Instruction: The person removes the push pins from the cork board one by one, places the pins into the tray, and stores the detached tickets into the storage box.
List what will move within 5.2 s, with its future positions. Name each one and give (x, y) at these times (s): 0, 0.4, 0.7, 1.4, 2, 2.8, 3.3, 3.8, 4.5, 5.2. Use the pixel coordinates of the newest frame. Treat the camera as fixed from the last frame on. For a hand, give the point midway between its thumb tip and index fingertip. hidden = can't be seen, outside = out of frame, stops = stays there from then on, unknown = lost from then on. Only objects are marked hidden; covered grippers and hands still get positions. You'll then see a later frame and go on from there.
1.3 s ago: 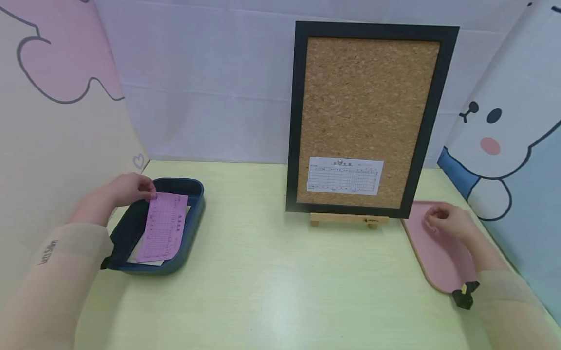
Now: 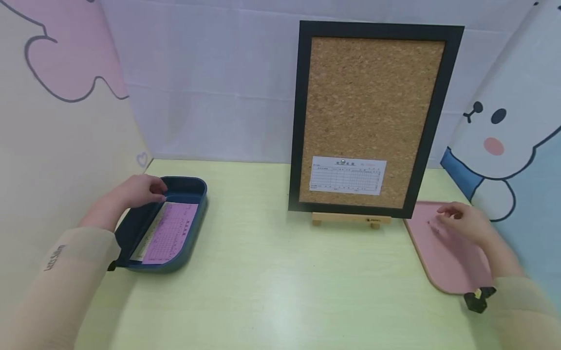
left hand: (163, 195) (170, 185) (179, 178) (194, 170) (214, 166) (261, 179) (278, 177) (293, 172) (309, 165) (315, 168)
right hand: (435, 214) (446, 199) (452, 187) (449, 169) (428, 161) (382, 169) (363, 172) (349, 172) (344, 164) (343, 164)

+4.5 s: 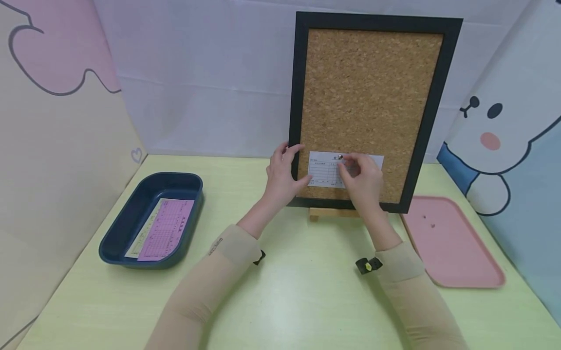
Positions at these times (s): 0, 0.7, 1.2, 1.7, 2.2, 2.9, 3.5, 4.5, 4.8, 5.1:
left hand: (306, 161) (313, 164) (313, 168) (313, 178) (308, 176) stops

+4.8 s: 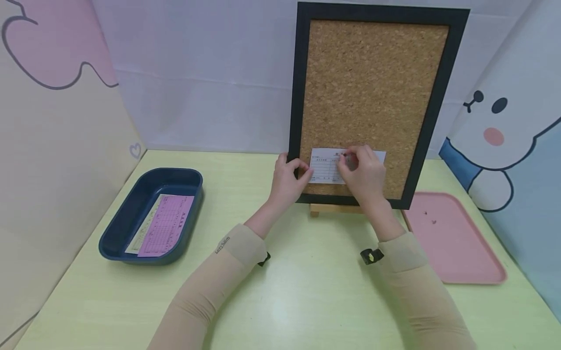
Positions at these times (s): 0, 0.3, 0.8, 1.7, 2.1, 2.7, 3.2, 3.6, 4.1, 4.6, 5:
white paper ticket: (340, 166) (342, 167) (338, 164) (324, 160) (312, 159) (295, 158) (277, 156) (256, 156) (230, 156) (208, 165) (194, 173)
small metal push pin: (344, 155) (345, 157) (353, 156) (374, 152) (394, 148) (419, 149) (439, 151) (448, 156) (458, 163) (457, 171) (455, 177)
left hand: (309, 172) (308, 172) (301, 170) (287, 166) (276, 161) (255, 153) (235, 146) (215, 138) (192, 126) (180, 126) (174, 133)
right hand: (344, 155) (344, 157) (354, 157) (377, 149) (396, 146) (424, 148) (444, 148) (454, 153) (463, 162) (461, 171) (458, 179)

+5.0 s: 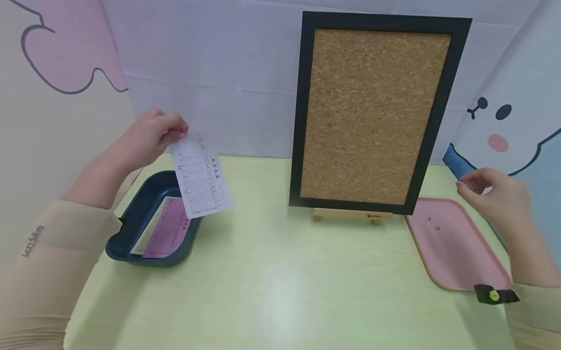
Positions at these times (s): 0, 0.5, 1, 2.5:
white paper ticket: (200, 176) (179, 187) (166, 198) (167, 227)
small metal push pin: (458, 183) (454, 192) (446, 203) (432, 228)
left hand: (182, 137) (170, 148) (161, 161) (167, 198)
right hand: (462, 185) (453, 193) (444, 205) (430, 228)

